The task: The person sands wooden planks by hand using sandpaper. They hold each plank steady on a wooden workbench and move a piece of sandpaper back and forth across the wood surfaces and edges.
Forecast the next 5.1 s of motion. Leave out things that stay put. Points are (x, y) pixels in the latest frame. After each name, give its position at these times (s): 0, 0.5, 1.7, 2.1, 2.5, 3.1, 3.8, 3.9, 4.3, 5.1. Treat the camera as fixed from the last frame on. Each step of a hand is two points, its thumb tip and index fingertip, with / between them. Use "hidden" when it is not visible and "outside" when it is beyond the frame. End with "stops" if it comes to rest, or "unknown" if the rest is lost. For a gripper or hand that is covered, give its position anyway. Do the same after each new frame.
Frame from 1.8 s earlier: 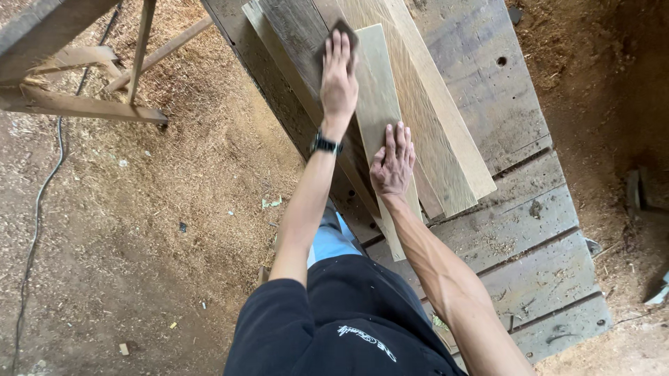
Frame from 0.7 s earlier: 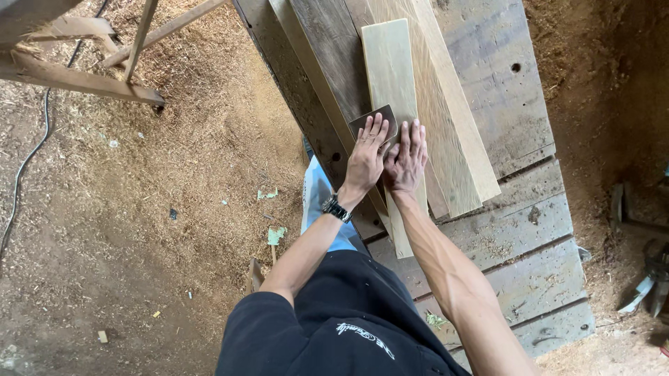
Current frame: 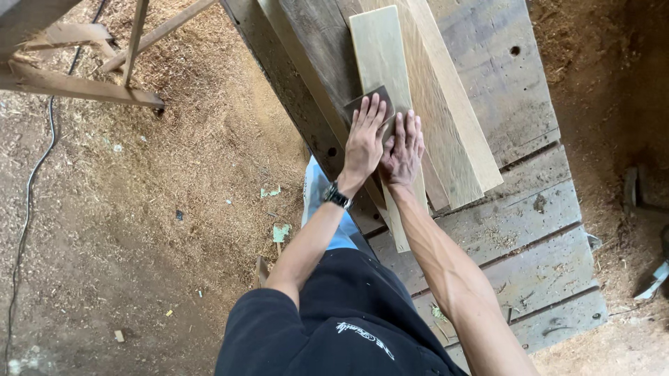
dark square of sandpaper: (370, 109) (355, 18) (373, 63) (376, 26) (374, 62) (375, 100) (366, 102) (361, 86) (360, 59) (489, 341)
short pale wooden plank: (391, 127) (393, 128) (390, 127) (389, 127) (385, 128) (386, 141) (378, 135) (376, 132) (378, 136) (391, 193)
left hand: (384, 125)/(382, 102) (372, 31)/(366, 7) (380, 80)/(389, 59) (389, 50)/(391, 23) (378, 75)/(391, 55) (381, 116)/(390, 96) (376, 120)/(380, 98) (373, 104)/(377, 80) (373, 77)/(379, 55) outside
right hand: (393, 140)/(402, 116) (393, 139)/(402, 114) (389, 136)/(398, 111) (387, 132)/(397, 108) (382, 130)/(393, 106) (382, 138)/(395, 113) (372, 128)/(387, 108) (373, 127)/(384, 105) (378, 128)/(386, 110) outside

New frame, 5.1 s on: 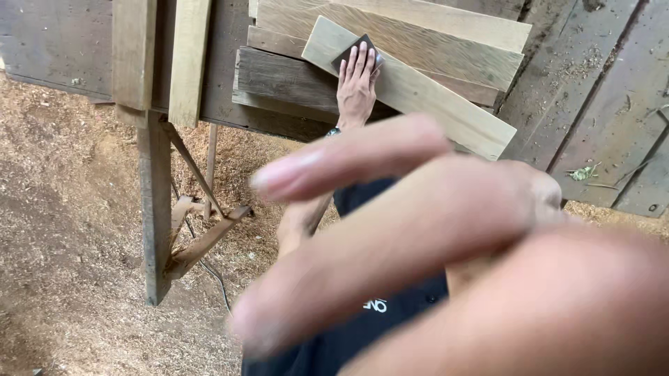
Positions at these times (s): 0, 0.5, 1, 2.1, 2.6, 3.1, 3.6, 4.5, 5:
dark square of sandpaper: (358, 59) (355, 62) (324, 50) (300, 24) (328, 39) (388, 83) (354, 70) (284, 6) (380, 80)
short pale wooden plank: (408, 89) (408, 89) (376, 75) (388, 81) (383, 81) (371, 77) (364, 73) (381, 79) (387, 79)
left hand: (334, 203)/(321, 190) (370, 71)/(364, 52) (339, 56)/(335, 35) (317, 41)/(320, 18) (326, 54)/(344, 37) (372, 95)/(391, 71) (346, 82)/(362, 62) (293, 22)/(308, 7) (376, 94)/(394, 79)
right hand: outside/(473, 365) (603, 89)/(533, 89) (358, 100)/(356, 76) (424, 76)/(428, 65) (420, 79)/(422, 68) (413, 76)/(411, 62) (404, 76)/(403, 59) (424, 78)/(425, 66) (429, 77)/(429, 65)

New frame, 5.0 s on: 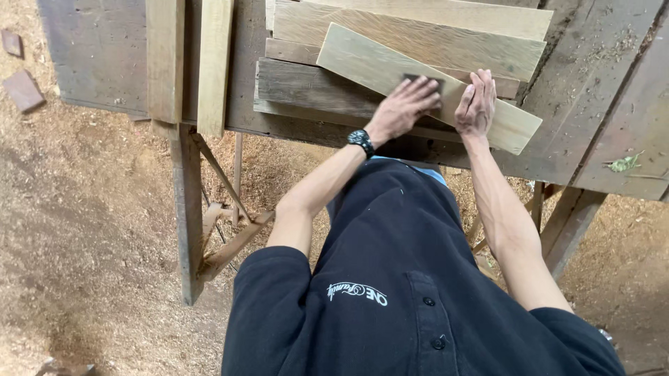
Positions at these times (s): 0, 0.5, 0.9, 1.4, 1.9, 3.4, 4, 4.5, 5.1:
dark square of sandpaper: (421, 92) (399, 42) (284, 49) (266, 89) (320, 39) (366, 45) (382, 48) (433, 82) (420, 85)
short pale wooden plank: (429, 89) (423, 89) (415, 85) (410, 90) (413, 91) (416, 87) (418, 87) (413, 87) (403, 80)
left hand: (417, 105)/(435, 90) (387, 58)/(397, 35) (298, 59)/(290, 40) (278, 93)/(262, 80) (331, 59)/(327, 35) (368, 62)/(380, 39) (378, 64)/(396, 44) (431, 91)/(446, 74) (424, 94)/(428, 74)
right hand: (473, 87)/(473, 74) (438, 101)/(458, 72) (435, 129)/(452, 79) (436, 141)/(437, 106) (438, 146)/(443, 115) (435, 133)/(443, 99) (437, 130)/(449, 98) (433, 130)/(444, 98) (427, 128)/(436, 94)

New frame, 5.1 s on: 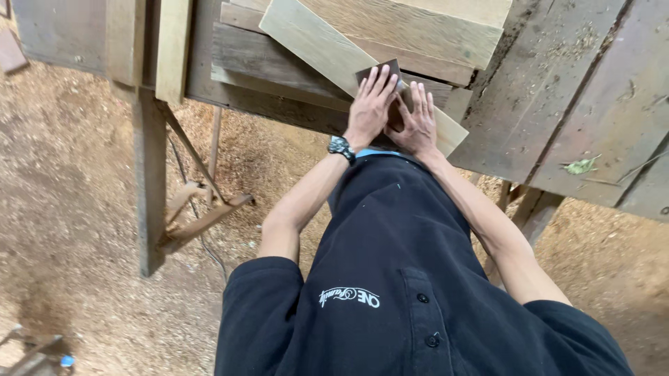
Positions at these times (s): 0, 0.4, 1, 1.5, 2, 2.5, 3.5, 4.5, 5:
dark square of sandpaper: (380, 80) (322, 38) outside (262, 9) (301, 37) (361, 89) hidden (323, 54) (343, 64)
short pale wooden plank: (364, 73) (362, 73) (362, 69) (341, 69) (356, 79) (342, 82) (357, 83) (357, 89) (351, 82)
left hand: (383, 90)/(389, 70) (342, 53)/(339, 30) (303, 22)/outside (283, 18)/outside (311, 52)/(312, 30) (361, 100)/(373, 83) (289, 41)/(292, 31) (326, 74)/(330, 55) (346, 83)/(356, 62)
right hand: (384, 125)/(394, 91) (386, 122)/(394, 89) (389, 124)/(398, 91) (379, 128)/(384, 93) (382, 132)/(392, 98) (456, 85)/(420, 61) (375, 130)/(402, 89) (374, 135)/(398, 93) (368, 129)/(392, 90)

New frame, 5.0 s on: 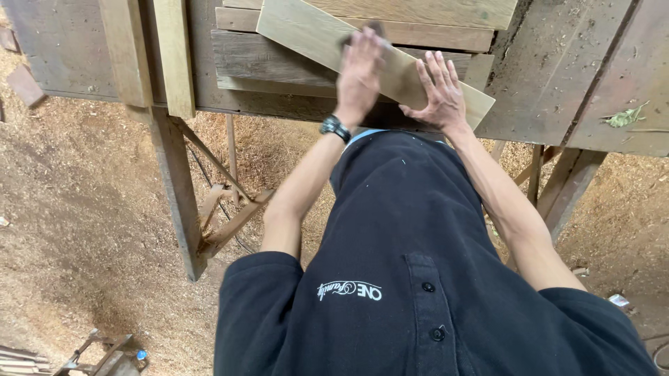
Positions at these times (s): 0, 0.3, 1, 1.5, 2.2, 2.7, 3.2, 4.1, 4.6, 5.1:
dark square of sandpaper: (364, 42) (293, 14) (294, 14) outside outside outside (301, 6) outside (279, 1) (285, 4)
short pale wooden plank: (374, 61) (373, 61) (362, 56) (343, 46) (336, 43) (337, 45) (347, 50) (348, 47) (345, 60) (356, 65)
left hand: (369, 62)/(377, 38) (306, 31)/(300, 4) (309, 22)/outside (278, 4)/outside (275, 14)/outside (278, 5)/outside (304, 18)/outside (320, 19)/outside (294, 16)/outside (292, 27)/(300, 0)
right hand: (400, 108)/(421, 60) (398, 106)/(416, 60) (394, 103)/(415, 54) (393, 105)/(418, 53) (401, 101)/(423, 50) (398, 101)/(423, 49) (391, 100)/(413, 49) (393, 96)/(414, 45) (386, 107)/(410, 57) (390, 111)/(416, 61)

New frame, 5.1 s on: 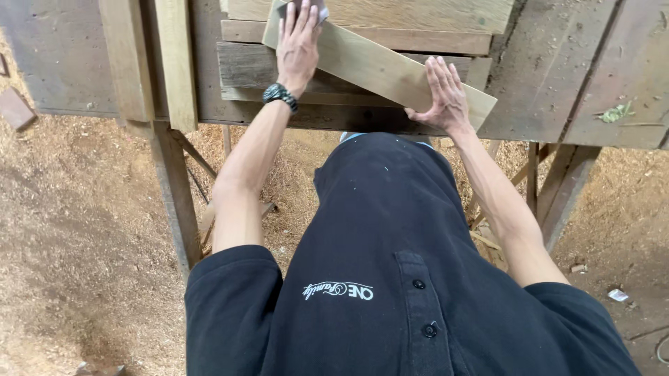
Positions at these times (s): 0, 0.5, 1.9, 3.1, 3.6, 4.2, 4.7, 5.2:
dark square of sandpaper: (302, 12) (339, 38) (388, 44) (429, 59) (432, 76) (463, 64) (471, 62) (463, 61)
short pale wooden plank: (378, 68) (401, 73) (421, 69) (409, 55) (409, 55) (406, 56) (400, 53) (394, 55)
left hand: (309, 34)/(317, 8) (340, 54)/(349, 27) (392, 62)/(402, 40) (426, 52)/(431, 53) (424, 70)/(430, 54) (382, 64)/(393, 57) (380, 63)/(389, 57) (375, 52)/(384, 36)
right hand: (406, 112)/(432, 62) (440, 130)/(474, 73) (469, 131)/(511, 86) (481, 107)/(520, 92) (440, 73)/(443, 63) (453, 70)/(444, 55) (455, 72)/(462, 43) (454, 63)/(459, 35)

